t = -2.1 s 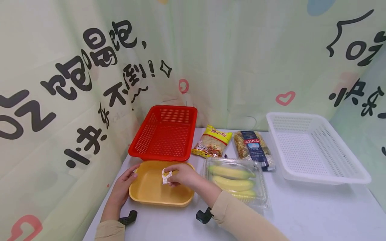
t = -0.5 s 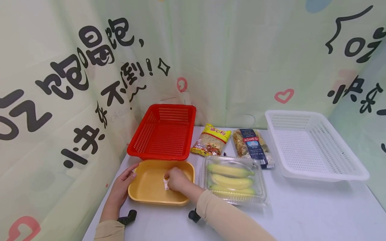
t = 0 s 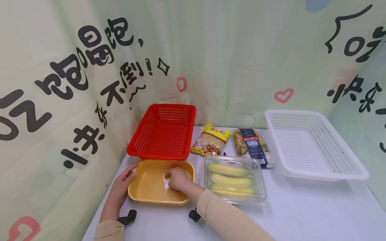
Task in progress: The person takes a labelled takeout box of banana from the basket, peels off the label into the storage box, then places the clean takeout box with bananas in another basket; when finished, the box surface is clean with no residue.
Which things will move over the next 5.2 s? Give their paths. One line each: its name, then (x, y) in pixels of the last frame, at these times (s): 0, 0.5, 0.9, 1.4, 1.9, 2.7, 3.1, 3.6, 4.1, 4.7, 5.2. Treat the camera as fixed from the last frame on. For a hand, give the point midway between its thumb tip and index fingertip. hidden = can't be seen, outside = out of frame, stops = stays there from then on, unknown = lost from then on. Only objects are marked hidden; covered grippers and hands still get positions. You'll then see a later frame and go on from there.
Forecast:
left hand: (144, 167) (144, 167) (144, 167) (144, 167) (144, 166) (144, 166) (144, 166) (138, 165) (150, 162) (204, 165) (214, 162)
right hand: (175, 179) (176, 179) (176, 179) (175, 179) (188, 171) (265, 160) (267, 166) (263, 171) stops

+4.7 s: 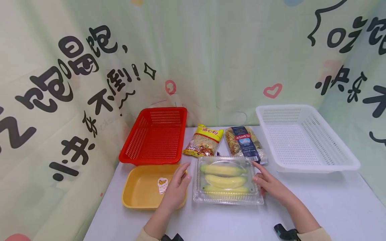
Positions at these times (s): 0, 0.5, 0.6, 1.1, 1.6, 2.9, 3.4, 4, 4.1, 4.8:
clear plastic takeout box of bananas: (227, 179) (227, 180) (227, 180) (227, 180) (228, 180) (226, 171) (224, 165) (221, 165) (221, 165) (217, 159)
left hand: (196, 167) (206, 163) (207, 163) (209, 164) (207, 166) (204, 156) (198, 142) (205, 141) (205, 142) (199, 141)
right hand: (255, 167) (255, 167) (255, 167) (255, 167) (256, 167) (254, 158) (255, 153) (251, 152) stops

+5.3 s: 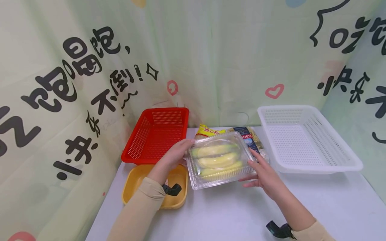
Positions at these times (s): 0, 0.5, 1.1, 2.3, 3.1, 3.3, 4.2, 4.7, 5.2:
clear plastic takeout box of bananas: (220, 160) (222, 160) (221, 164) (213, 145) (211, 144) (209, 143) (188, 134) (176, 131) (166, 129)
left hand: (201, 141) (202, 139) (211, 145) (199, 138) (197, 138) (196, 137) (176, 130) (165, 129) (156, 128)
right hand: (252, 153) (254, 151) (253, 150) (243, 144) (234, 142) (232, 140) (208, 130) (196, 127) (185, 127)

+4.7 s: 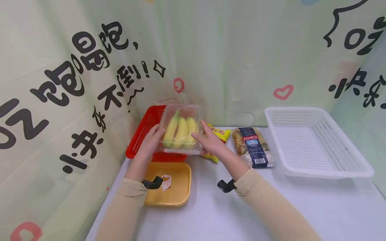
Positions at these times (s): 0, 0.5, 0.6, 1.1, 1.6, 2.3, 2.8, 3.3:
clear plastic takeout box of bananas: (181, 129) (171, 127) (170, 127) (165, 129) (163, 131) (164, 133) (165, 134) hidden
left hand: (170, 127) (161, 125) (160, 126) (155, 126) (153, 127) (154, 129) (155, 131) unknown
right hand: (201, 126) (191, 125) (189, 126) (183, 130) (179, 131) (176, 133) (175, 135) unknown

